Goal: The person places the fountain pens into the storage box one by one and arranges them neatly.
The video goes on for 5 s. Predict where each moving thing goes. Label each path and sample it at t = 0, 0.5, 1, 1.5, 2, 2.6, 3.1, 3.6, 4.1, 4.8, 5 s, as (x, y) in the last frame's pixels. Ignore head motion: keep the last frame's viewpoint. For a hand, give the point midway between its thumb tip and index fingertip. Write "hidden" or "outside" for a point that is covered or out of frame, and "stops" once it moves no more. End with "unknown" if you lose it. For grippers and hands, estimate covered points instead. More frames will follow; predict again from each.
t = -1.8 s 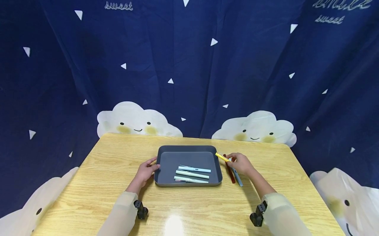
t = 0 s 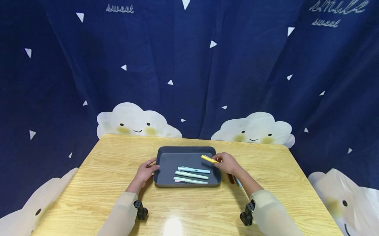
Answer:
yellow fountain pen: (216, 163) (213, 162) (209, 162) (206, 162) (202, 162) (199, 163) (197, 164) (196, 165) stops
right hand: (215, 161) (212, 161) (208, 161) (204, 161) (200, 162) (198, 164) (196, 163) (195, 165) stops

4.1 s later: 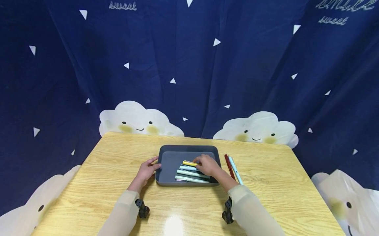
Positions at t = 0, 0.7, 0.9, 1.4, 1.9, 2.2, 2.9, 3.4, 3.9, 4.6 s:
right hand: (196, 164) (195, 164) (195, 164) (195, 164) (195, 164) (195, 164) (194, 163) (199, 159) (206, 154) (216, 152)

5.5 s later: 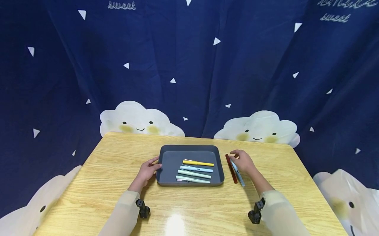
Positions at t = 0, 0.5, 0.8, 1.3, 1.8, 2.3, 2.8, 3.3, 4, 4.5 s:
light blue fountain pen: (237, 172) (237, 172) (237, 172) (238, 171) (238, 171) (239, 171) (239, 170) (240, 167) (242, 165) (242, 165)
right hand: (232, 155) (235, 158) (236, 161) (236, 165) (237, 166) (237, 167) (238, 167) (239, 166) stops

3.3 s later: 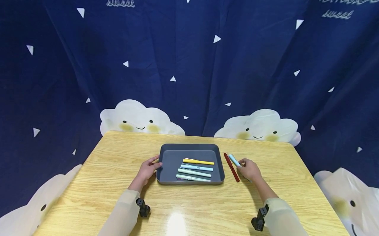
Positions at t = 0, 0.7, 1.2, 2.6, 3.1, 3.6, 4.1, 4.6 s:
light blue fountain pen: (240, 167) (241, 165) (241, 164) (234, 159) (232, 158) (229, 157) (226, 157) (222, 156)
right hand: (240, 164) (241, 163) (240, 162) (232, 157) (230, 156) (228, 156) (225, 155) (221, 155)

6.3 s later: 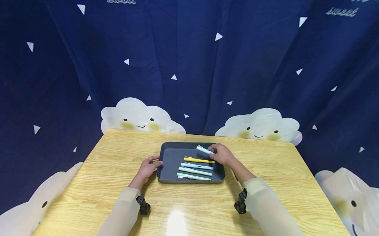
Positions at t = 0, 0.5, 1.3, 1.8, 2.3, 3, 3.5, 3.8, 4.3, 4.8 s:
light blue fountain pen: (212, 153) (208, 154) (204, 155) (203, 156) stops
right hand: (211, 153) (207, 153) (203, 155) (201, 155) stops

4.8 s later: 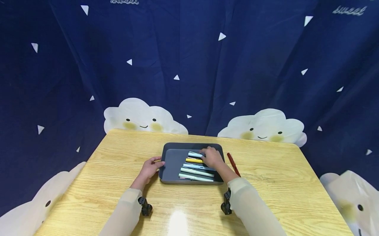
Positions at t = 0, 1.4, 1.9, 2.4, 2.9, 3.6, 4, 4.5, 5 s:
right hand: (201, 155) (201, 157) (204, 153) (207, 150) (212, 149) (222, 148) (227, 149) (231, 153) (233, 158)

